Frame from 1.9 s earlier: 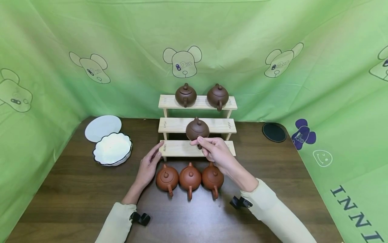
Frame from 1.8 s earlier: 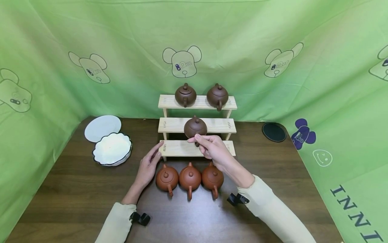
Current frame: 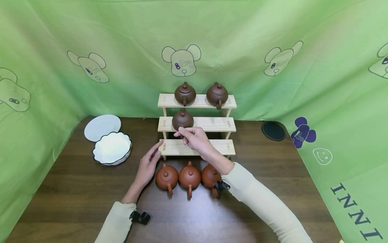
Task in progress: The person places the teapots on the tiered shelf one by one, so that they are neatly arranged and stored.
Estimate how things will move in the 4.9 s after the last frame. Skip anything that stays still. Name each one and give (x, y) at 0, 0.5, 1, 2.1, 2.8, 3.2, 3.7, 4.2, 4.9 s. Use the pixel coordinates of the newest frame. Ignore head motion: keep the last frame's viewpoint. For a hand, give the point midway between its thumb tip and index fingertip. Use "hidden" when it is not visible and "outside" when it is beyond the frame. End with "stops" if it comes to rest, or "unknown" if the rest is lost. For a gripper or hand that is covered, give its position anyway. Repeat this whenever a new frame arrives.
right hand: (179, 133) (180, 133) (186, 134) (204, 149) (214, 161) (220, 167) (224, 176) (226, 187) (219, 194)

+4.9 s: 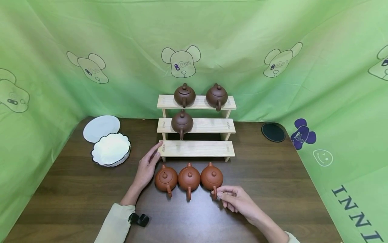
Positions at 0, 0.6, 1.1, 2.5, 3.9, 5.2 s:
red clay teapot: (212, 178) (212, 178) (212, 177) (214, 174) (213, 159) (217, 132)
right hand: (218, 196) (212, 199) (212, 198) (216, 193) (215, 175) (217, 146)

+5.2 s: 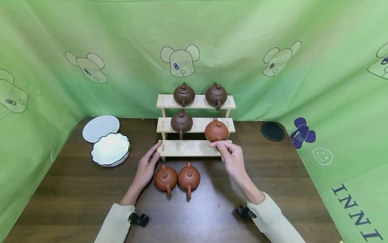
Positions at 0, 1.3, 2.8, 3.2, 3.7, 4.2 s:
red clay teapot: (216, 132) (213, 122) stops
right hand: (217, 146) (211, 133) (215, 134) (220, 136) (222, 138) (225, 144)

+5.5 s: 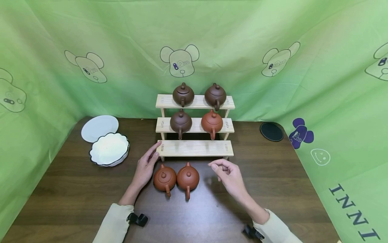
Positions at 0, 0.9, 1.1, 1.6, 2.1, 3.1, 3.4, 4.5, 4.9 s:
red clay teapot: (188, 178) (188, 178) (188, 178) (188, 178) (188, 178) (188, 178) (189, 177) (189, 165) (187, 159)
right hand: (214, 167) (201, 185) (199, 188) (194, 197) (190, 200) (190, 199) (191, 197) (189, 183) (187, 175)

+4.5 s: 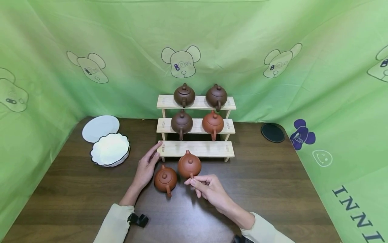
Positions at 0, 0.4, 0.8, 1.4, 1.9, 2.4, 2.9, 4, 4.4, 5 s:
red clay teapot: (190, 165) (188, 159) (185, 154) (179, 149) stops
right hand: (190, 184) (188, 176) (184, 171) (176, 164) (175, 162) (175, 161) (179, 162) (189, 169) (187, 177) (179, 190)

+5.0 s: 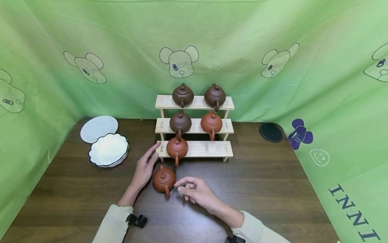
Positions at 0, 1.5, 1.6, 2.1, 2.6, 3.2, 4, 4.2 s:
red clay teapot: (164, 180) (167, 183) (167, 184) (167, 184) (170, 185) (184, 183) (202, 168) (205, 164)
right hand: (178, 190) (177, 199) (177, 199) (173, 200) (176, 203) (191, 199) (206, 185) (209, 180)

